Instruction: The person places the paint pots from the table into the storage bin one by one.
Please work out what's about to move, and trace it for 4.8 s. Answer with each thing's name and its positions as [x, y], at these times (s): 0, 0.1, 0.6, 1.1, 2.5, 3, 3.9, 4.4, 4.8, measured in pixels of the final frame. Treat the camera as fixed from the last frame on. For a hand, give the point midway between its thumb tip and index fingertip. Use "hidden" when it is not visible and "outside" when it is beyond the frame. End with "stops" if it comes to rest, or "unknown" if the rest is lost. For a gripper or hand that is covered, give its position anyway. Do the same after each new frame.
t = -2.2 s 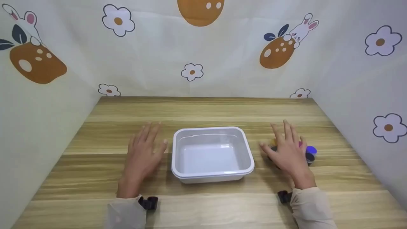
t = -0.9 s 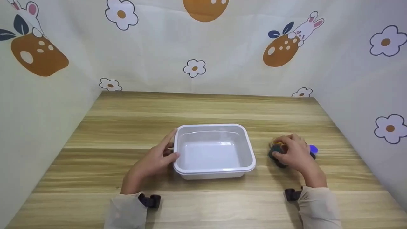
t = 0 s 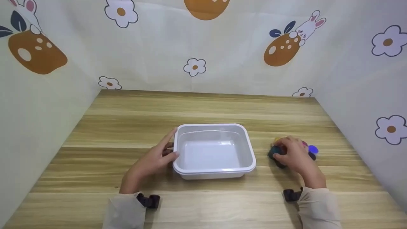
teal paint pot: [275, 152] [275, 151] [275, 150] [262, 136] [193, 137] [189, 142] [187, 146] stops
right hand: [271, 153] [271, 152] [272, 149] [260, 136] [190, 138] [186, 145] [200, 129] [262, 124] [275, 137]

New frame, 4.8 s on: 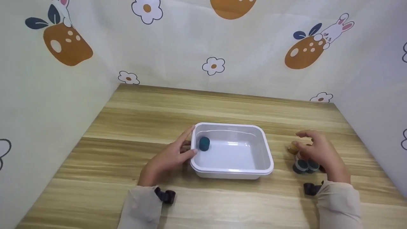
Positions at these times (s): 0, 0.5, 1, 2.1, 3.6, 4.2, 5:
yellow paint pot: [293, 148] [293, 148] [294, 147] [291, 140] [220, 131] [217, 139] [216, 145]
right hand: [293, 141] [290, 147] [290, 146] [289, 141] [218, 134] [214, 143] [214, 147]

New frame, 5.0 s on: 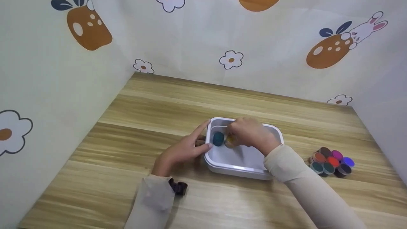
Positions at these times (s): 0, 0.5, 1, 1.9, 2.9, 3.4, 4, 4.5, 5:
burnt orange paint pot: [317, 158] [317, 158] [317, 158] [317, 158] [320, 158] [320, 158] [319, 153] [311, 139] [276, 133]
right hand: [227, 142] [229, 139] [271, 121] [318, 153] [314, 160] [314, 159] [314, 153] [301, 141] [267, 135]

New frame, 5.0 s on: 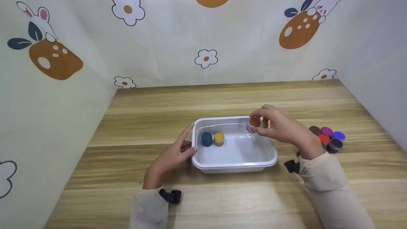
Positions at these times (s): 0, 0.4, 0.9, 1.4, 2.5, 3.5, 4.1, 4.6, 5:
burnt orange paint pot: [253, 125] [243, 131] [234, 135] [234, 136] [231, 138] stops
right hand: [251, 127] [239, 134] [231, 140] [231, 140] [229, 137] [307, 126] [309, 132] stops

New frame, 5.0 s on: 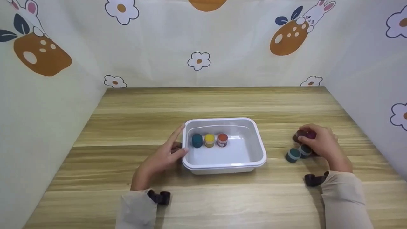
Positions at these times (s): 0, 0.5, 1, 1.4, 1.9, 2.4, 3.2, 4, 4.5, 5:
dark brown paint pot: [299, 136] [299, 135] [290, 124] [268, 122] [242, 130] [235, 136] [235, 140] stops
right hand: [297, 135] [297, 133] [287, 124] [267, 123] [241, 132] [232, 140] [233, 142] [286, 124] [294, 150] [291, 157]

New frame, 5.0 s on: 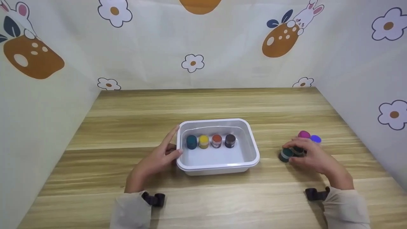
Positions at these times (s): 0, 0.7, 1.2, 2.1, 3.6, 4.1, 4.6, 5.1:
dark green paint pot: [286, 155] [285, 155] [284, 150] [237, 148] [193, 155] stops
right hand: [284, 156] [283, 156] [282, 151] [236, 149] [191, 156] [191, 156] [203, 144] [259, 127]

